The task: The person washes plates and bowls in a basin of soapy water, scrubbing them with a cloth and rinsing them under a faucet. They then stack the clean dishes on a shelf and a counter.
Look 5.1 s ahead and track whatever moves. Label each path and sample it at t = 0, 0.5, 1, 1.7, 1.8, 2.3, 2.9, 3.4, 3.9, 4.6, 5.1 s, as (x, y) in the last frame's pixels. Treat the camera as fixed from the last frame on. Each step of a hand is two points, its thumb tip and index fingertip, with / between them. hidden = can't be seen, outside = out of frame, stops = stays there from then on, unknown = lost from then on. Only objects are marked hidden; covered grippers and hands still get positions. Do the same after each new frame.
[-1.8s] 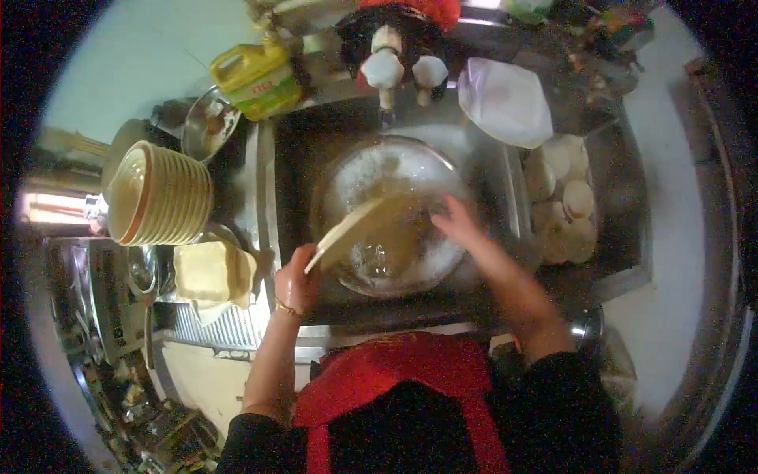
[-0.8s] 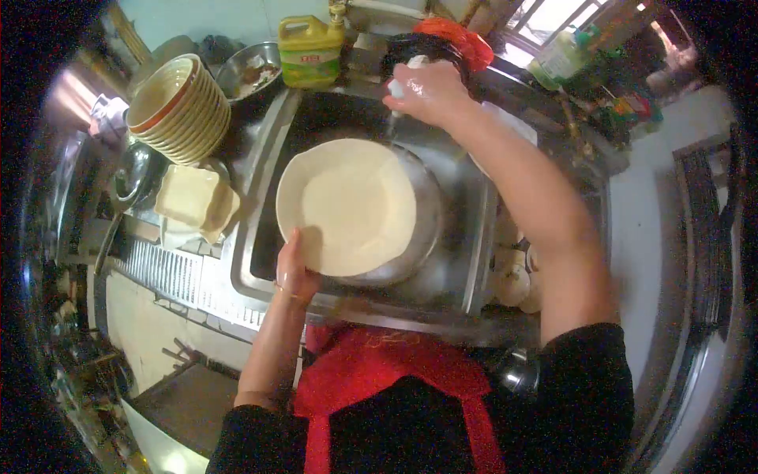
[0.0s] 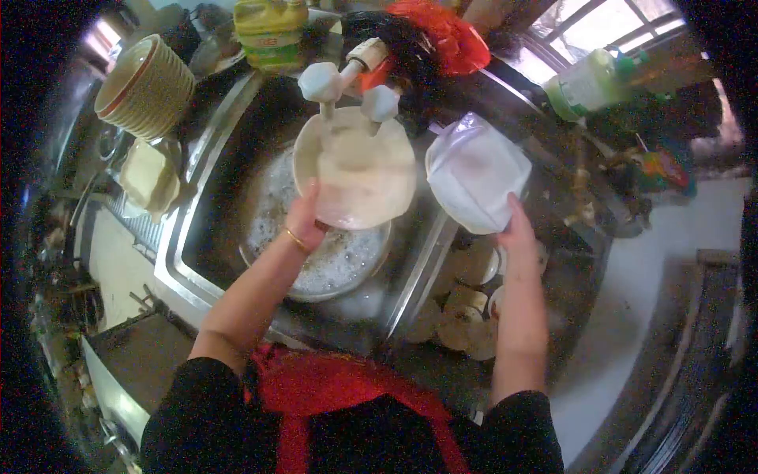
cream round plate: (354, 168) (358, 173) (299, 160) (330, 169) (333, 175) (354, 191) (287, 138) (279, 183) (298, 184) (271, 170) (274, 180)
small stack of white square plates: (477, 173) (461, 160) (359, 182) (364, 199) (363, 195) (350, 172) (332, 140) (345, 198) (403, 215) (325, 189) (340, 192)
white round plate: hidden hidden hidden hidden hidden hidden hidden (289, 164) (317, 183) (322, 132) (281, 158)
left hand: (314, 182)/(329, 185) (332, 194)/(342, 193) (288, 186)/(309, 190) (294, 199)/(302, 179) (293, 201)/(304, 169) (364, 137)/(371, 118) (291, 184)/(285, 132) (282, 169)/(290, 166) (291, 178)/(303, 185) (268, 174)/(291, 180) (271, 174)/(294, 180)
right hand: (509, 194)/(499, 190) (488, 172)/(500, 161) (387, 188)/(402, 177) (381, 199)/(367, 196) (372, 195)/(358, 189) unknown

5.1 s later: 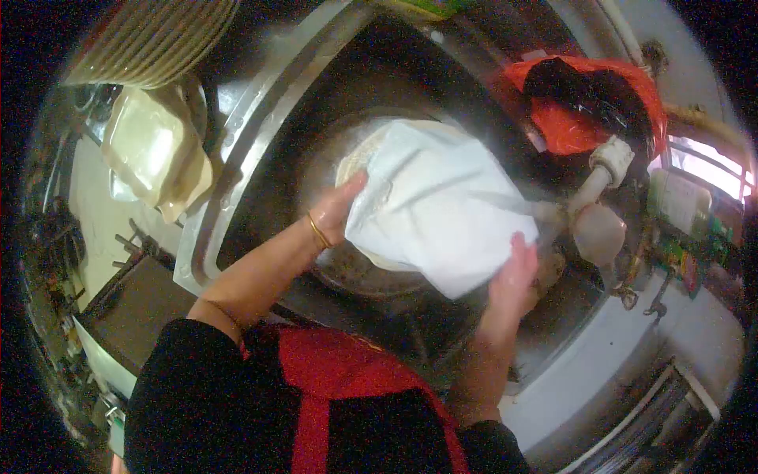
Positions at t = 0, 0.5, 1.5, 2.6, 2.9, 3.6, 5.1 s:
cream round plate: (361, 178) (371, 162) (355, 139) (372, 143) (371, 258) hidden (411, 456)
small stack of white square plates: (441, 211) (430, 219) (383, 193) (365, 315) (359, 340) outside outside
white round plate: (377, 148) (397, 149) hidden (377, 182) (386, 281) (422, 323) (412, 456)
white faucet knob: (598, 235) (598, 235) (584, 228) (585, 210) stops
left hand: (364, 174)/(387, 181) (368, 178)/(387, 183) (342, 154)/(380, 153) (281, 184)/(313, 173) (287, 309)/(328, 276) (367, 322)/(405, 299) (440, 454)/(438, 441)
right hand: (516, 235)/(517, 229) (488, 240)/(500, 226) (564, 234)/(605, 209) (404, 406)/(396, 365) (392, 380)/(406, 343) outside outside

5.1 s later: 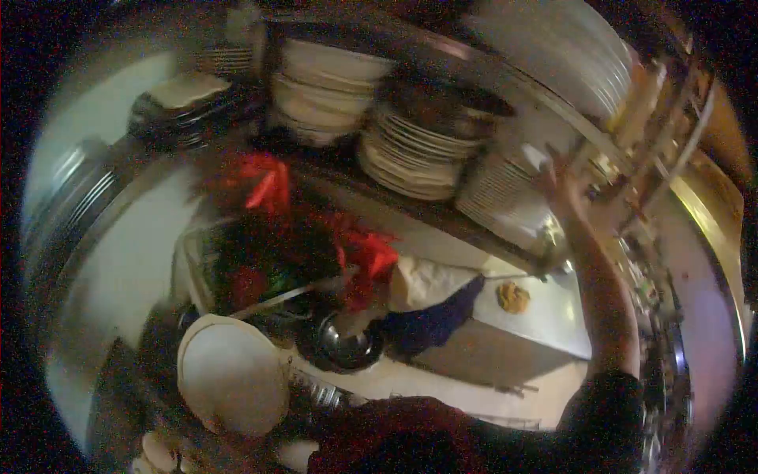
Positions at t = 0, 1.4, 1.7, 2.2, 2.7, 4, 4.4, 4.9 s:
cream round plate: (235, 374) (212, 467) (203, 456) (161, 382) (164, 413) hidden hidden hidden
white round plate: (233, 377) (217, 458) (211, 445) (230, 369) (435, 121) hidden hidden hidden
left hand: (212, 430)/(209, 410) outside outside/(205, 467) (179, 433)/(181, 414) (162, 459)/(158, 441) unknown
right hand: (545, 175)/(553, 155) (84, 291)/(67, 263) (210, 405)/(192, 389) (255, 334)/(248, 331) (485, 140)/(466, 139) unknown

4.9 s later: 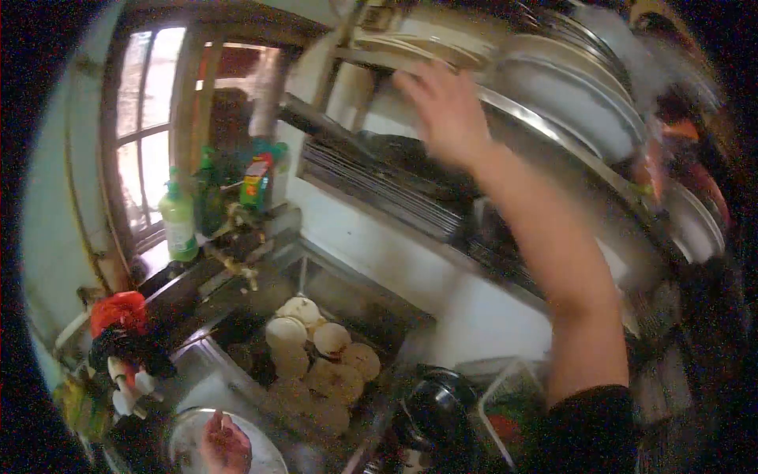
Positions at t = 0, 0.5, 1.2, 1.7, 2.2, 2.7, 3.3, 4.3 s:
left hand: (204, 423)/(211, 416) (370, 390)/(388, 396) outside unknown
right hand: (428, 111)/(407, 76) outside unknown

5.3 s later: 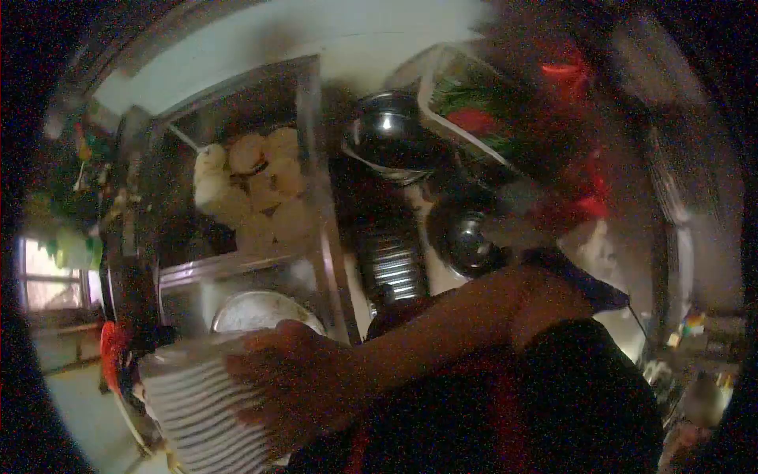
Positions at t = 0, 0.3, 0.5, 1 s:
tall stack of white square plates: (213, 403) (338, 308) (492, 319) (591, 396)
right hand: (316, 455)/(249, 425) (359, 352)/(369, 259) (509, 359)/(502, 283) (590, 425)/(596, 408)

